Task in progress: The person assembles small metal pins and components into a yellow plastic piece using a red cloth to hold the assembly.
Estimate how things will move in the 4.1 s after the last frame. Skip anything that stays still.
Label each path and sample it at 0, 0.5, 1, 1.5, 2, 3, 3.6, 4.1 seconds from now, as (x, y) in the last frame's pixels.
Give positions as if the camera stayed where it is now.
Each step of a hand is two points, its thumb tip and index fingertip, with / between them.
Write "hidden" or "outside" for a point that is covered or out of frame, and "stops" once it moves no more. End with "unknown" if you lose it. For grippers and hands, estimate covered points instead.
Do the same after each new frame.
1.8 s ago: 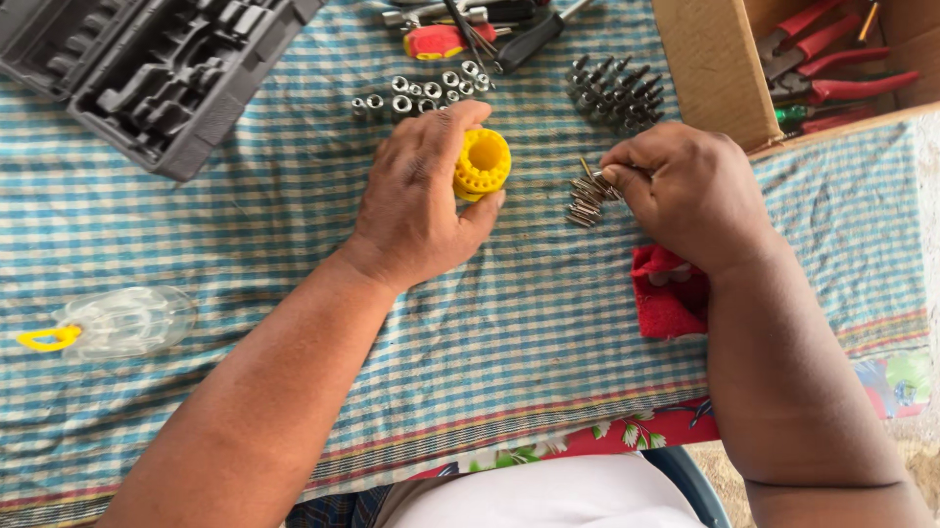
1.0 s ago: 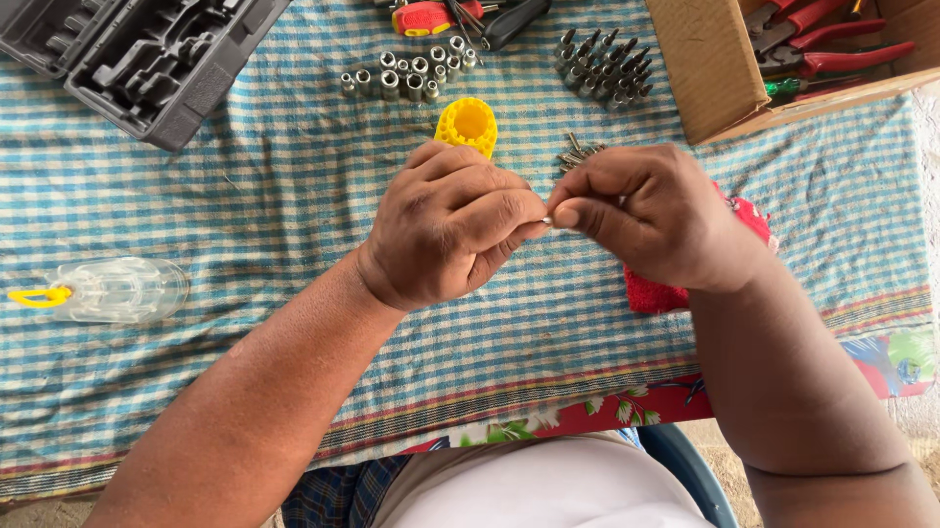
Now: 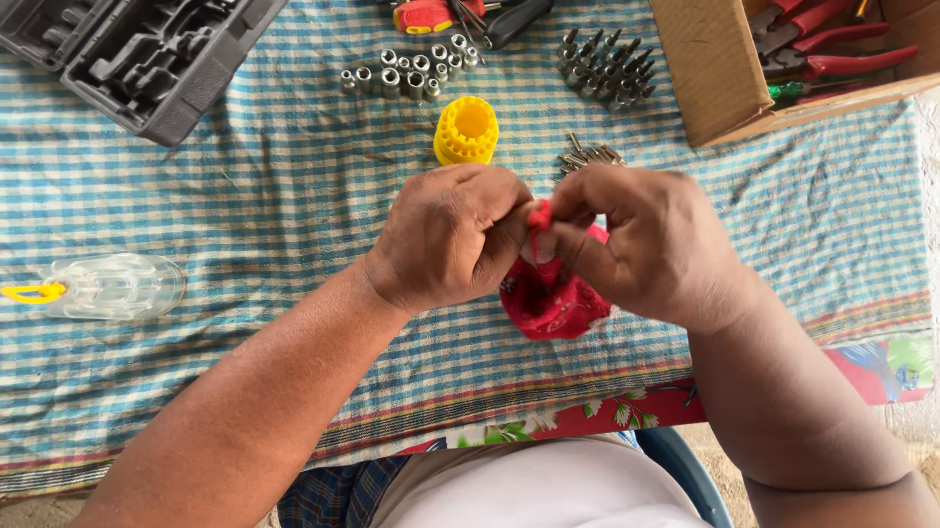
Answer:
red cloth: (555, 293) (536, 296) (547, 289) (537, 282) (538, 282) (562, 307) (566, 311) (576, 291)
small metal screwdriver bit: hidden hidden (550, 213) (546, 213) (543, 212) hidden hidden (571, 207)
left hand: (539, 205)/(512, 221) (540, 196)/(512, 222) (548, 214)/(542, 204) (548, 219)/(531, 211) (540, 204)/(530, 209) outside (15, 408)/(29, 422) unknown
right hand: (550, 236)/(567, 210) (540, 244)/(551, 243) (547, 223)/(571, 235) (549, 229)/(551, 220) (545, 218)/(531, 206) (543, 266)/(539, 243) (543, 265)/(539, 240) (566, 227)/(554, 218)

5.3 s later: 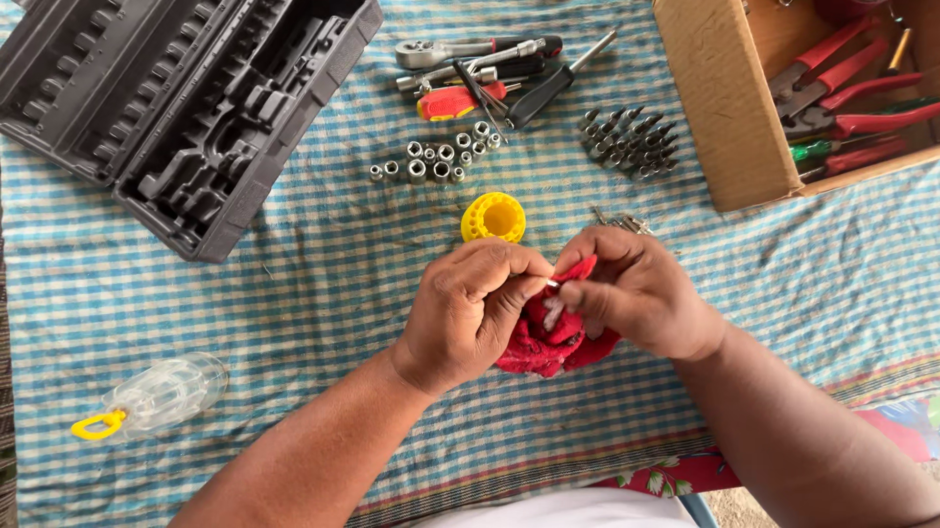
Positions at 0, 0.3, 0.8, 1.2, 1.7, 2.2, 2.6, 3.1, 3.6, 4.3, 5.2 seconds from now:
red cloth: (549, 331) (554, 338) (531, 338) (530, 342) (529, 345) (526, 346) (550, 334) (588, 335) (593, 339) (585, 356) (557, 353)
pile of small metal bits: (621, 221) (621, 221) (621, 221) (621, 221) (621, 221) (621, 221) (621, 221) (584, 241) (541, 240) stops
small metal screwdriver bit: (551, 283) (561, 289) (459, 198) (499, 232) (497, 230) (493, 229) (489, 228) stops
small metal screwdriver bit: hidden hidden hidden hidden hidden hidden hidden hidden hidden (580, 221) (564, 284)
left hand: (546, 279)/(542, 275) (557, 283)/(553, 277) (450, 190)/(449, 200) (498, 223)/(485, 222) (496, 220)/(482, 221) (508, 221)/(500, 221) (514, 232)/(495, 220) (567, 383)/(574, 367) (575, 418)/(576, 378) (582, 367)/(567, 342) (557, 295)/(547, 284)
right hand: (568, 292)/(560, 279) (562, 297)/(552, 281) (552, 321)/(547, 315) (548, 326)/(545, 320) (546, 325)/(546, 321) (545, 349)/(544, 333) (589, 278)/(592, 256) (582, 262)/(594, 209) (600, 223)/(598, 207) (583, 224)/(588, 219) (582, 279)/(579, 267)

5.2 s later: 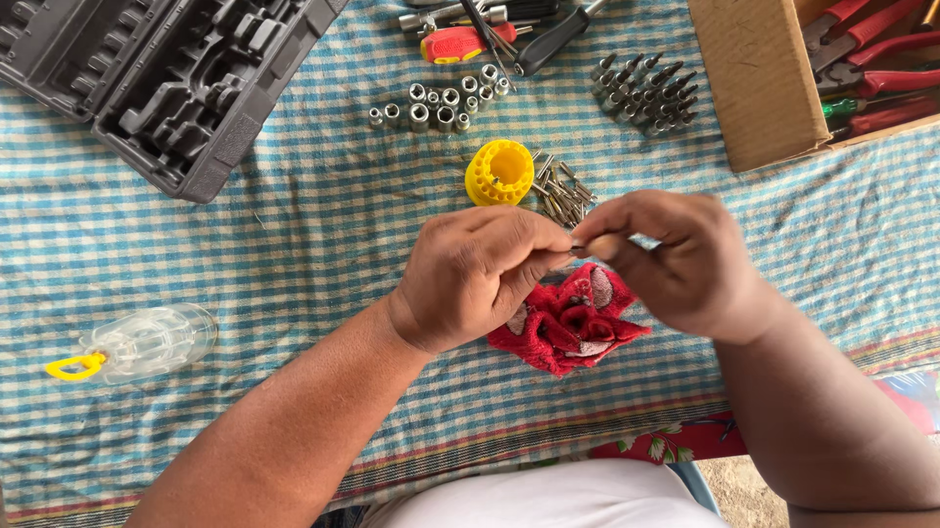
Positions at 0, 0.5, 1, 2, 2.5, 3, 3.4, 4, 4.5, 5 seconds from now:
red cloth: (570, 320) (563, 310) (558, 314) (565, 308) (564, 312) (555, 304) (561, 306) (566, 297) (572, 314) (537, 309)
small metal screwdriver bit: (579, 248) (574, 262) (574, 254) (574, 238) (570, 234) (566, 229) (570, 249) (569, 240) (522, 194) (474, 147)
left hand: (572, 259)/(562, 247) (571, 256)/(563, 247) (575, 253)/(561, 241) (569, 252)/(560, 239) (576, 264)/(573, 242) (563, 241)/(558, 221) (563, 257)/(554, 237) (568, 240)/(551, 238) (579, 264)/(562, 256) (460, 134)/(459, 149)
right hand: (597, 244)/(594, 230) (623, 302)/(599, 280) (558, 277)/(570, 244) (572, 253)/(569, 243) (569, 255)/(571, 238) (579, 257)/(586, 227) (570, 261)/(590, 241) (580, 264)/(610, 234) (564, 279)/(578, 253) (551, 282)/(563, 266)

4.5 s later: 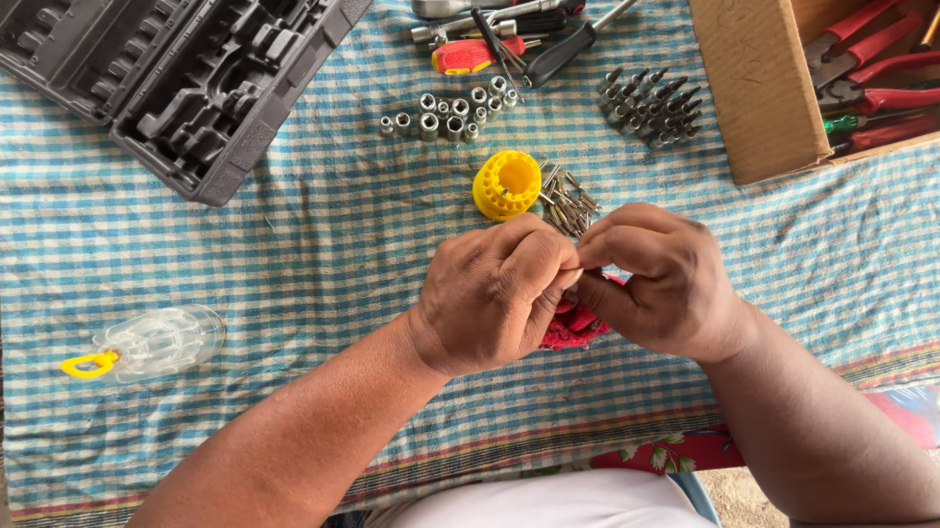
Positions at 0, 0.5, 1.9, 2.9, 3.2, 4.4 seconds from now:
red cloth: (576, 318) (541, 314) (541, 377) (558, 330) (558, 330) (554, 314)
small metal screwdriver bit: (528, 200) (481, 154) (508, 179) (507, 190) stops
small metal screwdriver bit: hidden hidden hidden (599, 206) (607, 200) (581, 255)
left hand: (582, 269)/(566, 261) (468, 142)/(467, 156) (504, 171)/(497, 159) (534, 226)/(510, 161) (553, 273)/(577, 256) (553, 256)/(567, 242)
right hand: (568, 284)/(581, 259) (555, 287)/(567, 272) (557, 361)/(561, 341) (605, 210)/(610, 198) (616, 202)/(611, 188) (601, 256)/(593, 248)

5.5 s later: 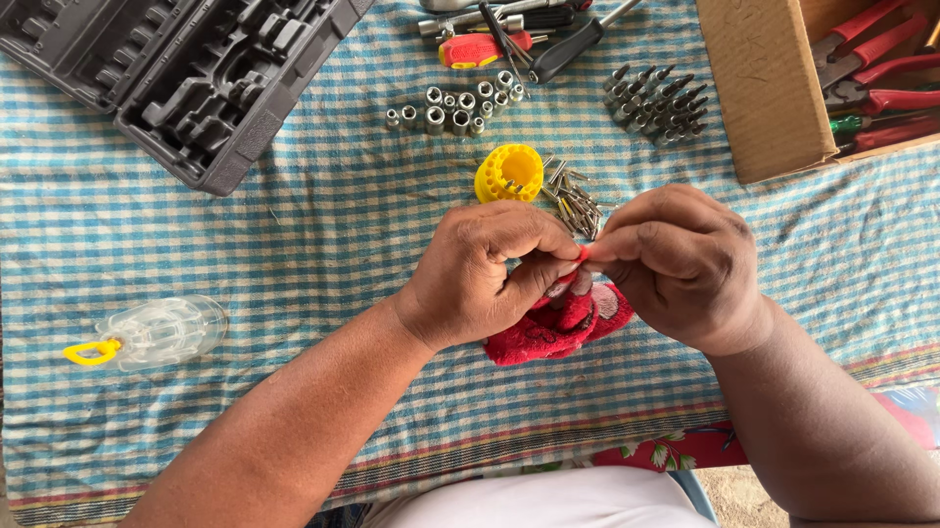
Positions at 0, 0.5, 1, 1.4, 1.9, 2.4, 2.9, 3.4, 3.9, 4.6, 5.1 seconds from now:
red cloth: (560, 318) (558, 319) (559, 325) (554, 323) (558, 317) (566, 321) (562, 314) (559, 312) (564, 312) (577, 295) (572, 319)
small metal screwdriver bit: (585, 263) (599, 245) (586, 255) (581, 242) (570, 239) (582, 246) hidden hidden hidden (578, 254) (539, 206)
left hand: (579, 262)/(570, 259) (579, 263)/(563, 261) (583, 264)/(572, 256) (564, 245)/(570, 234) (562, 241)/(557, 237) (574, 248)/(552, 255) (576, 246)/(555, 256) (572, 249)/(564, 254) (577, 261)/(569, 255) (573, 248)/(566, 246) (581, 269)/(559, 260)
right hand: (583, 252)/(600, 247) (606, 249)/(624, 239) (584, 263)/(603, 246) (570, 288)/(583, 254) (584, 274)/(588, 257) (565, 271)/(597, 242) (586, 262)/(598, 257) (590, 259)/(609, 260) (575, 267)/(616, 241) (609, 230)/(615, 216) (577, 287)/(589, 271)

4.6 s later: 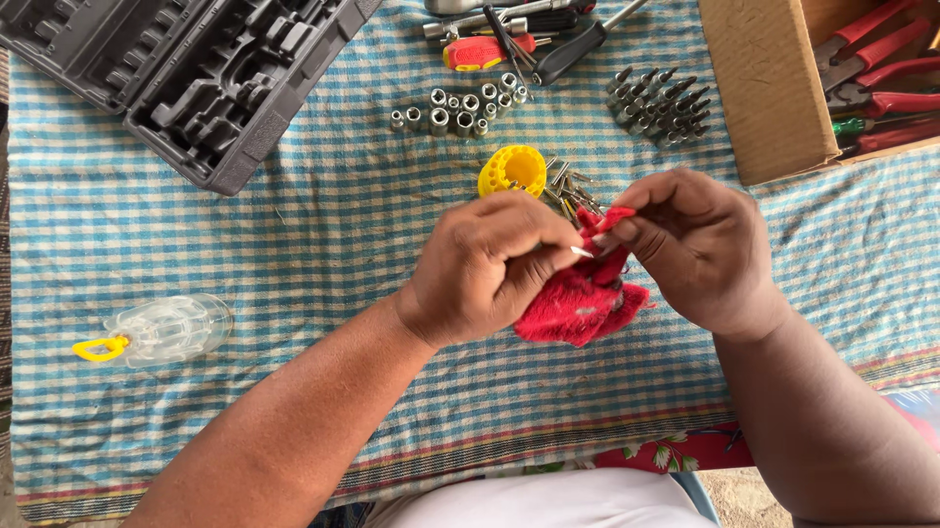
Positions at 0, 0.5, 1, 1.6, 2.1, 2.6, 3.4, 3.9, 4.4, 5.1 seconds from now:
red cloth: (580, 293) (575, 317) (542, 310) (538, 309) (537, 310) (538, 309) (536, 309) (536, 308) (557, 302) (575, 311)
small metal screwdriver bit: (582, 252) (543, 204) (498, 149) (490, 138) (482, 141) (488, 145) (519, 177) (527, 184) (523, 167) (523, 167)
left hand: (577, 246)/(570, 244) (585, 267)/(562, 258) (498, 158)/(481, 170) (493, 134)/(474, 129) (486, 135)/(505, 116) (498, 144)/(504, 123) (516, 163)/(513, 160) (522, 197)/(512, 107) (536, 194)/(485, 112) (546, 273)/(565, 259)
right hand: (612, 229)/(619, 214) (580, 286)/(593, 269) (577, 308)/(581, 289) (574, 302)/(575, 285) (572, 305)/(573, 285) (569, 303)/(573, 287) (568, 303)/(572, 286) (570, 305)/(571, 285) (612, 234)/(604, 215) (612, 202)/(613, 191)

